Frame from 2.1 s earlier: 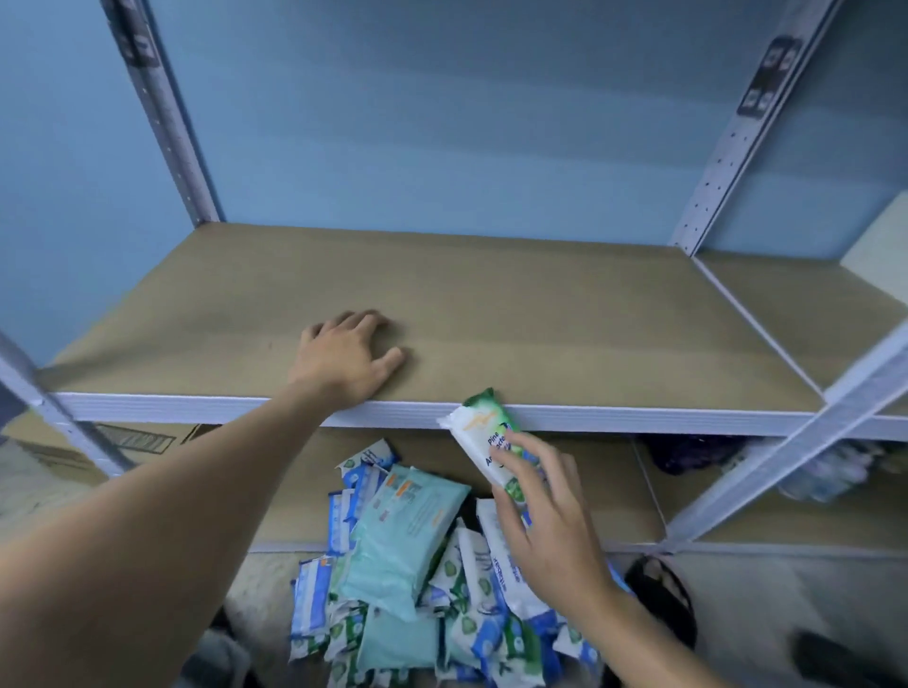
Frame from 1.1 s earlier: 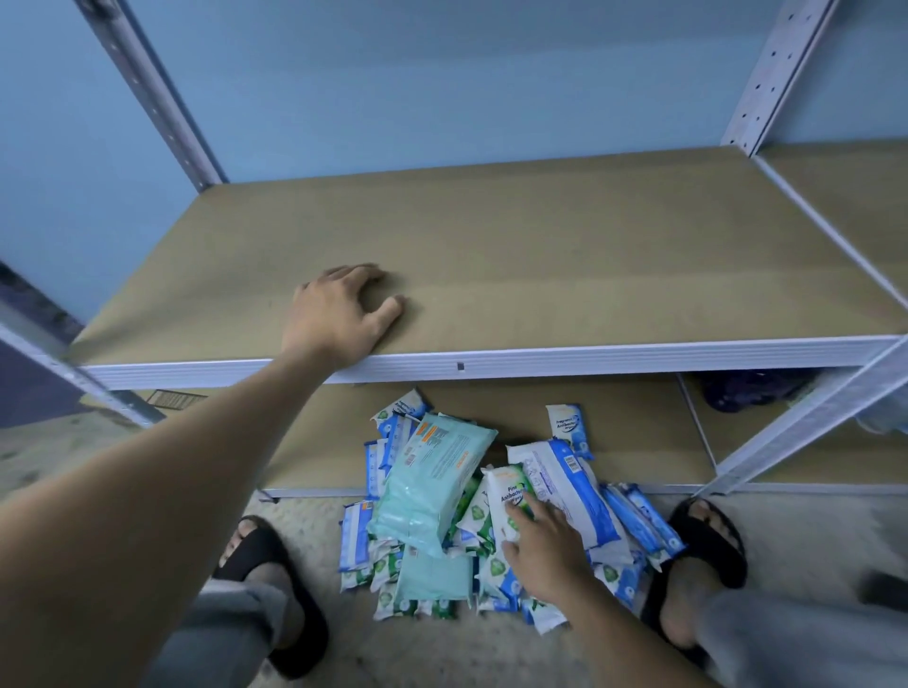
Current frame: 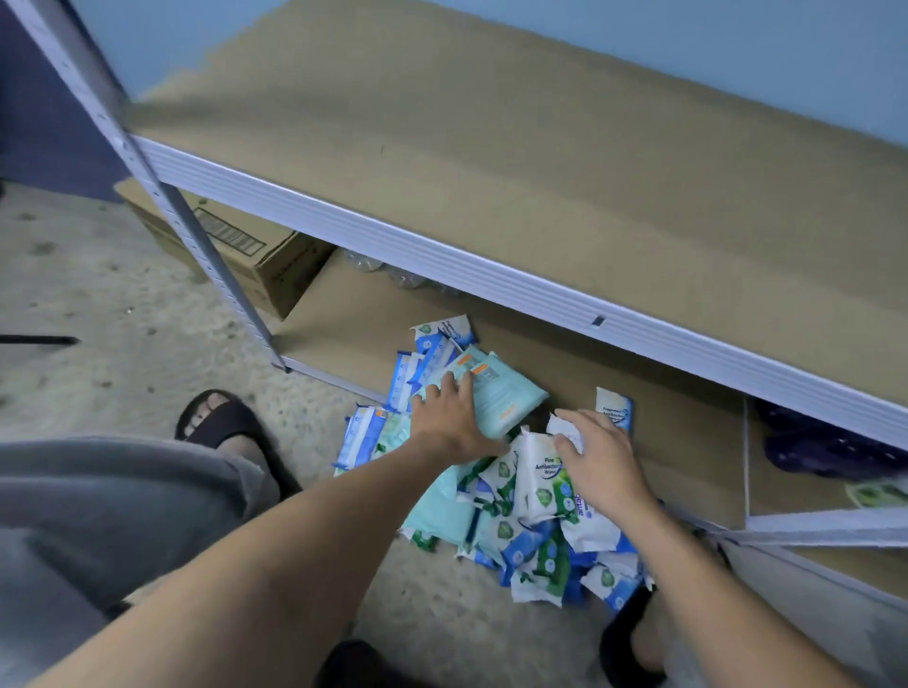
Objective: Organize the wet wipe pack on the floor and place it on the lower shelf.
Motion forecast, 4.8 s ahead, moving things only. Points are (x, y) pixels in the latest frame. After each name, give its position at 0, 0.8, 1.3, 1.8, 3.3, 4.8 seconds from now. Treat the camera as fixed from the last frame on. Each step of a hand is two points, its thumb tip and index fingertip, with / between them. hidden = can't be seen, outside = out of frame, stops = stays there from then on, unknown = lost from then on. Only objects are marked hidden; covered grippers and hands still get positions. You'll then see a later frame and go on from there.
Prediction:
large teal wipe pack: (482, 400) (320, 355) (339, 342) (336, 341) (336, 339) (331, 326)
large teal wipe pack: hidden (456, 437) (449, 423) (450, 399) (427, 327) (413, 312)
left hand: (509, 446)/(469, 369) (335, 382)/(298, 336) (350, 380)/(321, 327) (356, 374)/(321, 327) (345, 368)/(328, 331) (357, 366)/(316, 321)
right hand: (560, 434)/(558, 411) (443, 365)/(476, 354) (416, 401)/(463, 363) (421, 404)/(462, 353) (439, 334)/(424, 319) (423, 344)/(429, 284)

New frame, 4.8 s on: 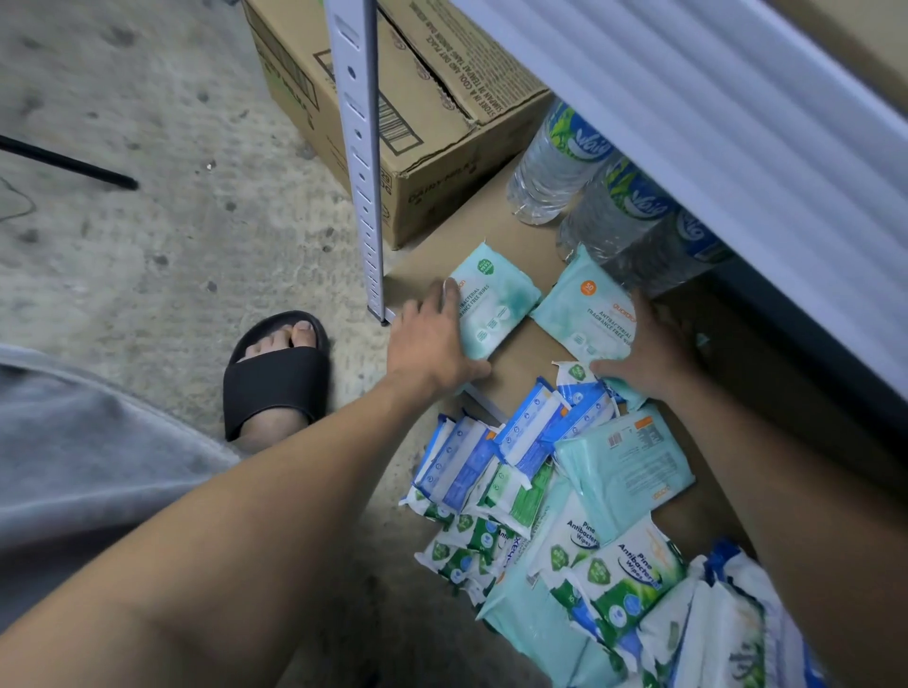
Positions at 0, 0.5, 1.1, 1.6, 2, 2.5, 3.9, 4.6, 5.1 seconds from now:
large teal wipe pack: (480, 304) (485, 295) (487, 294) (487, 286) (483, 275) (484, 269) (479, 259) stops
large teal wipe pack: (599, 323) (588, 341) (604, 366) (615, 358) (585, 350) (580, 341) (596, 353) stops
left hand: (489, 366)/(451, 280) (474, 346)/(472, 269) (469, 325)/(486, 293) (466, 288)/(462, 276) (479, 291)/(470, 250) (452, 285)/(477, 239) (500, 383)/(499, 355) (584, 590)/(578, 510) (551, 614)/(528, 544)
right hand: (591, 372)/(631, 287) (597, 388)/(614, 310) (595, 408)/(632, 346) (622, 400)/(640, 338) (590, 389)/(604, 333) (579, 377)/(613, 322) (603, 442)/(631, 407) outside/(787, 668) (708, 631)/(720, 560)

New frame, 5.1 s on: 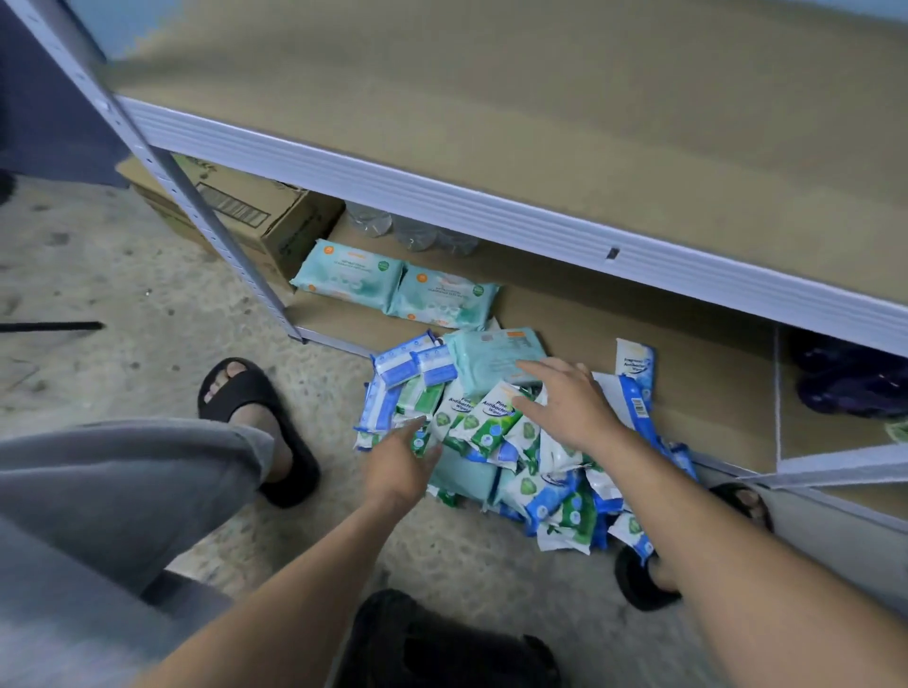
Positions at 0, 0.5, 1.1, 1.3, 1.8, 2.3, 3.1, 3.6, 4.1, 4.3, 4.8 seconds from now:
large teal wipe pack: (495, 359) (479, 359) (500, 365) (500, 366) (485, 358) (469, 305) (465, 332) (465, 334) (465, 332) (470, 316) (456, 295)
large teal wipe pack: (464, 472) (461, 471) (459, 468) (441, 461) (381, 409) (358, 290) (368, 316) (372, 317) (373, 314) (363, 291) (350, 265)
left hand: (441, 444)/(422, 417) (452, 455)/(431, 436) (449, 446)/(438, 432) (438, 445)/(423, 427) (361, 391)/(351, 376) (345, 270)/(341, 256) (360, 347)/(350, 317) (372, 357)/(355, 304) (368, 349)/(352, 297) (354, 326)/(348, 272) (373, 288)/(371, 265)
right hand: (515, 398)/(519, 363) (476, 365)/(469, 323) (493, 364)/(495, 341) (501, 367)/(505, 344) (489, 353)/(488, 320) (464, 290)/(469, 275) (455, 361)/(459, 314) (453, 362)/(460, 293) (455, 361)/(458, 297) (458, 348)/(475, 289) (451, 319)/(451, 279)

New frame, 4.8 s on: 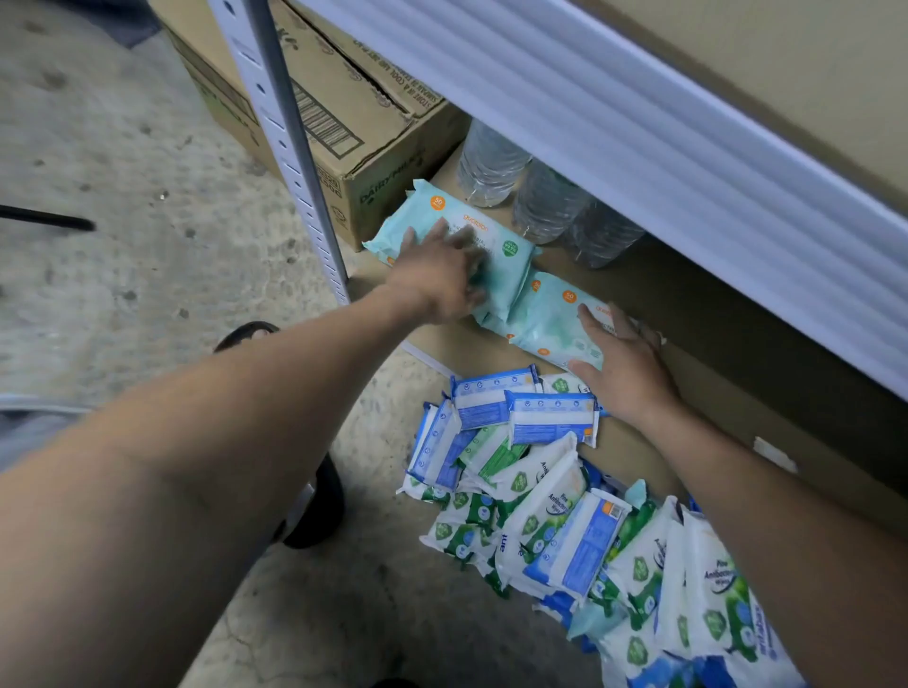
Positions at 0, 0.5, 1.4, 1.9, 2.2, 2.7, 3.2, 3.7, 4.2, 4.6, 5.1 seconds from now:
green and white wipe pack: (721, 589) (721, 589) (721, 589) (721, 589) (721, 589) (721, 589) (783, 623) outside outside stops
large teal wipe pack: (579, 325) (568, 311) (564, 308) (563, 319) stops
large teal wipe pack: (454, 245) (448, 244) (440, 240) stops
large blue and white wipe pack: (793, 640) (793, 640) (793, 640) (793, 640) (793, 640) (793, 640) (789, 595) (784, 631) (790, 644) (754, 598) (734, 581)
large blue and white wipe pack: hidden hidden hidden hidden hidden hidden hidden hidden (618, 638) outside outside
left hand: (483, 292)/(483, 255) (469, 281)/(465, 236) (473, 299)/(466, 253) (530, 452)/(522, 391) (627, 583)/(616, 510) (729, 651)/(686, 555) (739, 601)/(703, 496) (718, 670)/(709, 575) outside/(677, 631) (656, 615)/(671, 554) (668, 516)/(660, 479)
right hand: (572, 362)/(585, 306) (560, 342)/(567, 288) (543, 343)/(552, 297) (625, 499)/(630, 448) (754, 660)/(772, 580) outside/(851, 676) (741, 632)/(785, 572) outside/(807, 633) outside (748, 667)/(787, 623) (730, 659)/(774, 620)

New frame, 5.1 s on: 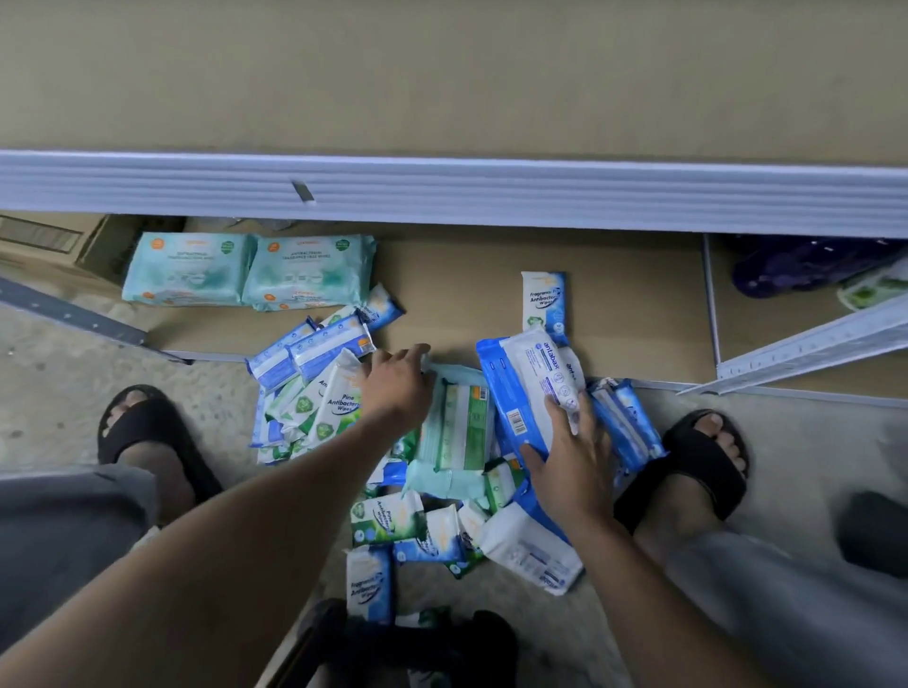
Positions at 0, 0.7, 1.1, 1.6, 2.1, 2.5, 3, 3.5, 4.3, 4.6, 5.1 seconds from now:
large teal wipe pack: (453, 431) (431, 460) (352, 486) (229, 474) (268, 431) (296, 426) (260, 382) (233, 261) (299, 248) stops
left hand: (430, 369)/(425, 345) (438, 391)/(422, 387) (383, 383)/(371, 379) (256, 396)/(255, 400) (291, 443)/(284, 414) (304, 445)/(282, 407) (260, 403)/(235, 373) (226, 305)/(193, 259) (241, 287)/(239, 246) (233, 312)/(223, 281) (274, 372)/(264, 356)
right hand: (523, 447)/(552, 400) (527, 448)/(549, 400) (463, 420)/(491, 381) (377, 438)/(379, 413) (373, 455)/(370, 429) (380, 440)/(391, 376) (338, 391)/(342, 334) (293, 287)/(294, 242) (339, 278)/(341, 239) (344, 304)/(361, 259) (332, 347)/(337, 323)

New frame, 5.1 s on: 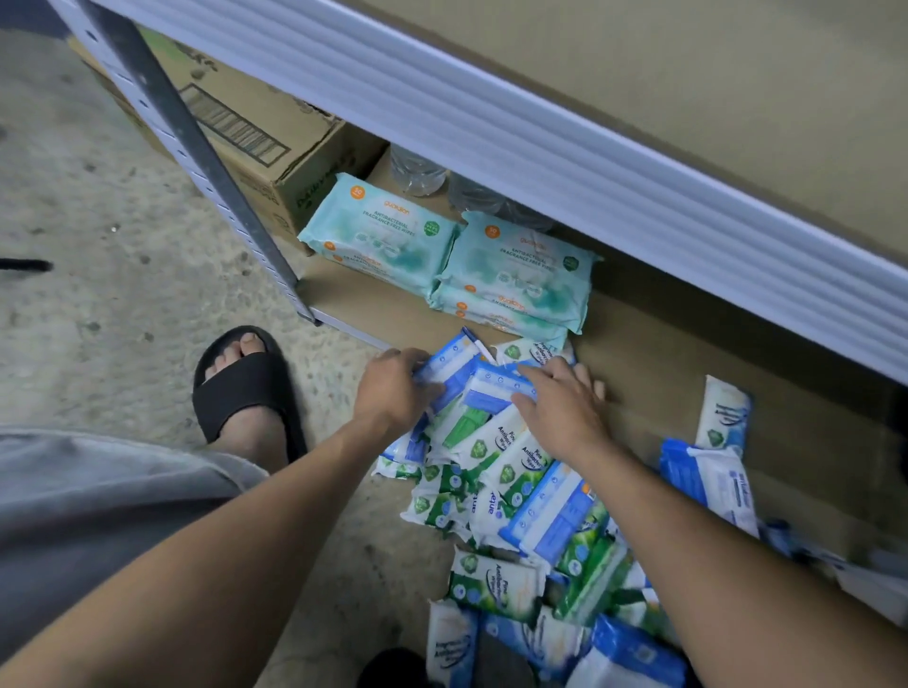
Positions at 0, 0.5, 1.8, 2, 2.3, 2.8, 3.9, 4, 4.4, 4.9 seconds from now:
small blue wipe pack: (448, 370) (468, 384) hidden hidden hidden hidden hidden hidden hidden hidden
small blue wipe pack: (502, 389) (537, 398) hidden hidden hidden hidden hidden hidden hidden hidden
small green and white wipe pack: (491, 438) (491, 438) (491, 438) (491, 438) (491, 438) (498, 446) (383, 323) (385, 326) (378, 319) (348, 285)
small green and white wipe pack: (519, 467) (519, 467) (519, 467) (519, 467) (519, 467) (533, 468) (466, 347) (465, 346) (460, 345) (438, 330)
left hand: (440, 387)/(425, 360) (459, 407)/(447, 390) (514, 565)/(514, 529) (495, 523)/(489, 486) (484, 460)/(477, 430) (493, 478)/(481, 462) (360, 337)/(343, 292) (366, 352)/(360, 307) (407, 359)/(385, 328) (368, 312)/(344, 273)
right hand: (516, 388)/(520, 359) (547, 410)/(558, 401) (648, 594)/(653, 565) (598, 548)/(607, 518) (556, 483)/(573, 454) (534, 471)/(555, 435) (490, 379)/(494, 355) (496, 384)/(501, 350) (497, 391)/(485, 354) (458, 388)/(459, 339)

